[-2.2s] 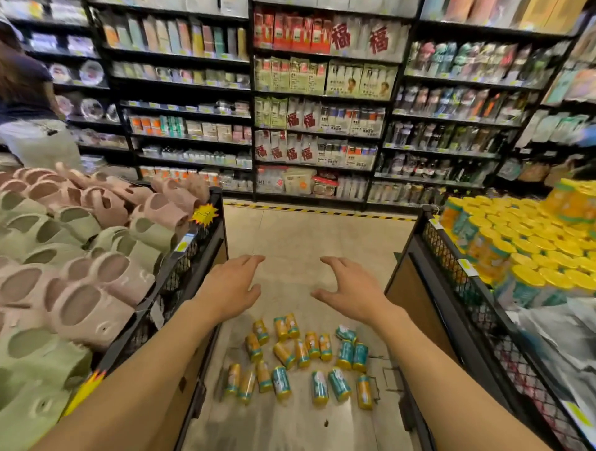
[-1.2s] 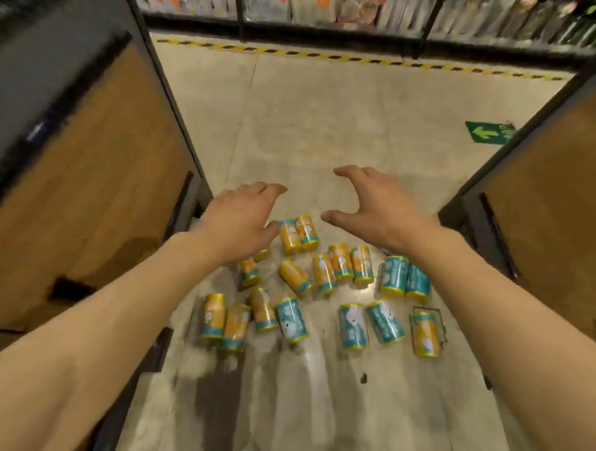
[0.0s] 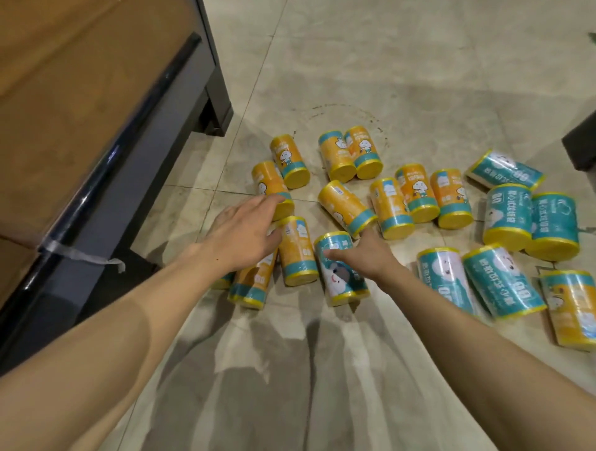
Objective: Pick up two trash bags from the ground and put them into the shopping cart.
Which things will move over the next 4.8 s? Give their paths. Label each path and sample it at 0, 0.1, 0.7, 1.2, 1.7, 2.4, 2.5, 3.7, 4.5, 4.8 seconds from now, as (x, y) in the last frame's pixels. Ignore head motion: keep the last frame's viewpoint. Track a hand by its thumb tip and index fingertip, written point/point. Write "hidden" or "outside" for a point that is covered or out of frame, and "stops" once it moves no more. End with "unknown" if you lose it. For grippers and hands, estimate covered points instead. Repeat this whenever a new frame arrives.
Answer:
teal trash bag roll: (341, 268) (340, 268) (357, 251) (409, 247) (427, 232) hidden hidden hidden hidden hidden
orange trash bag roll: (297, 250) (297, 250) (297, 250) (297, 239) (329, 207) hidden hidden hidden hidden hidden
left hand: (284, 227)/(282, 193) (278, 228)/(277, 194) (298, 240)/(284, 225) (324, 252)/(285, 228) (366, 200)/(338, 174) unknown
right hand: (318, 251)/(352, 236) (313, 255)/(346, 251) (337, 242)/(346, 243) (399, 232)/(386, 236) (413, 212)/(405, 209) unknown

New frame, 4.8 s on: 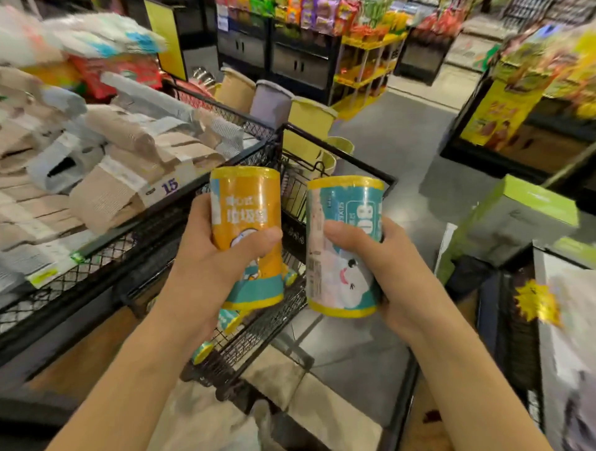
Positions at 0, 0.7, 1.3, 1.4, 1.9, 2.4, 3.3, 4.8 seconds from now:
teal trash bag roll: (344, 246) (297, 138) (273, 164) (270, 175) (268, 244) (269, 270) (267, 274) (285, 233)
orange trash bag roll: (247, 238) (247, 145) (244, 179) (243, 194) (246, 262) (249, 286) (249, 285) (276, 241)
left hand: (281, 237)/(249, 200) (269, 138)/(238, 127) (253, 172)/(227, 175) (251, 187)/(228, 189) (252, 252)/(235, 258) (255, 275)/(233, 286) (255, 277)/(238, 284) (211, 220)/(174, 209)
right hand: (326, 234)/(323, 220) (286, 137)/(286, 136) (263, 164)/(259, 169) (258, 176)/(257, 180) (258, 247)/(260, 239) (256, 271)/(265, 262) (262, 268)/(264, 255) (239, 207)/(221, 186)

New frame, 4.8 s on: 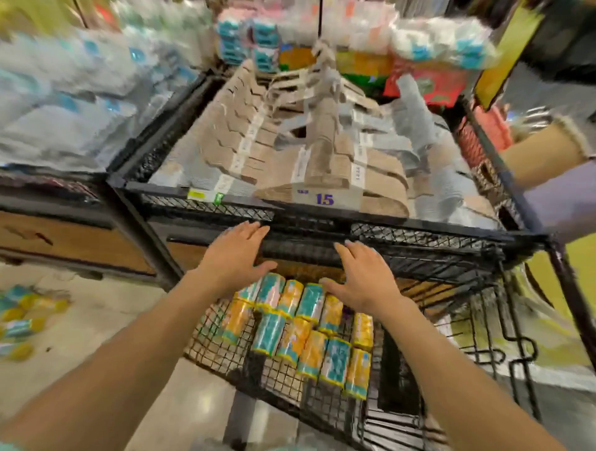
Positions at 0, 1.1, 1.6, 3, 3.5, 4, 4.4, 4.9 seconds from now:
left hand: (277, 261)/(267, 221) outside outside outside outside outside outside outside
right hand: (319, 277)/(336, 238) outside outside outside outside outside outside outside

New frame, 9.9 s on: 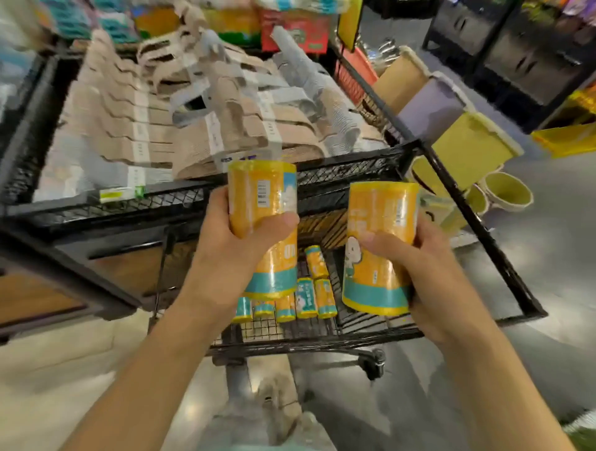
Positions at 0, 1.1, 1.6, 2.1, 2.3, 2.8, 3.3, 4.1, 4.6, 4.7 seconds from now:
orange trash bag roll: (264, 230) (266, 291) (269, 331) (275, 334) (276, 334) (278, 329) (270, 317) hidden hidden hidden
orange trash bag roll: (379, 247) (304, 285) (312, 320) (313, 326) (314, 328) (310, 326) (309, 316) hidden hidden hidden
left hand: (291, 224)/(265, 187) (276, 307)/(266, 272) (266, 332)/(275, 311) (270, 339)/(281, 314) (273, 332)/(282, 315) (274, 321)/(280, 311) (234, 254)/(229, 238) unknown
right hand: (362, 244)/(367, 212) (296, 299)/(295, 271) (313, 332)/(299, 310) (314, 338)/(298, 313) (317, 337)/(300, 315) (306, 325)/(300, 310) (268, 251)/(264, 229) unknown

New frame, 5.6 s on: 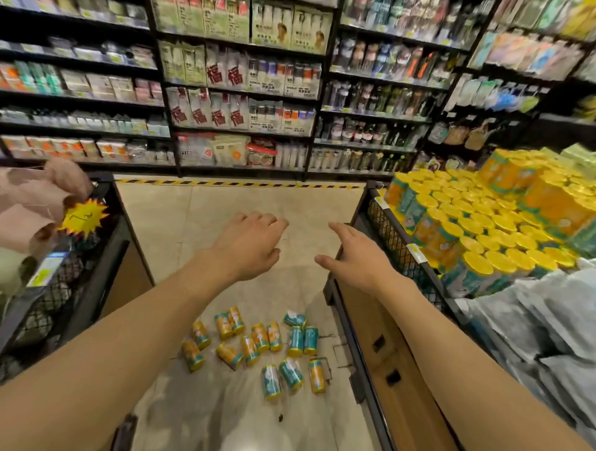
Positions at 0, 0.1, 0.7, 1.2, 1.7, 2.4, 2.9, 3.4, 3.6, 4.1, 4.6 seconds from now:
teal trash bag roll: (271, 382) (271, 382) (271, 382) (271, 382) (271, 382) (265, 376) (268, 327) (324, 197) (359, 162) (400, 158) (475, 215)
teal trash bag roll: (292, 375) (292, 375) (292, 375) (292, 375) (292, 373) (293, 372) (314, 332) (390, 214) (427, 190) (475, 182) (588, 312)
left hand: (279, 245)/(284, 220) (284, 237)/(288, 214) (286, 302)/(285, 287) (270, 358)/(270, 343) (273, 366)/(263, 357) (273, 368)/(265, 367) (282, 318)/(276, 313) (347, 183)/(337, 177) (390, 147)/(374, 137) (429, 142)/(416, 133) (514, 204)/(526, 195)
right hand: (314, 254)/(331, 220) (313, 245)/(328, 214) (305, 305)/(314, 286) (291, 358)/(299, 341) (286, 367)/(296, 354) (282, 369)/(290, 367) (305, 325)/(309, 321) (391, 200)/(381, 194) (435, 172)/(419, 164) (486, 164)/(468, 154) (593, 282)/(592, 267)

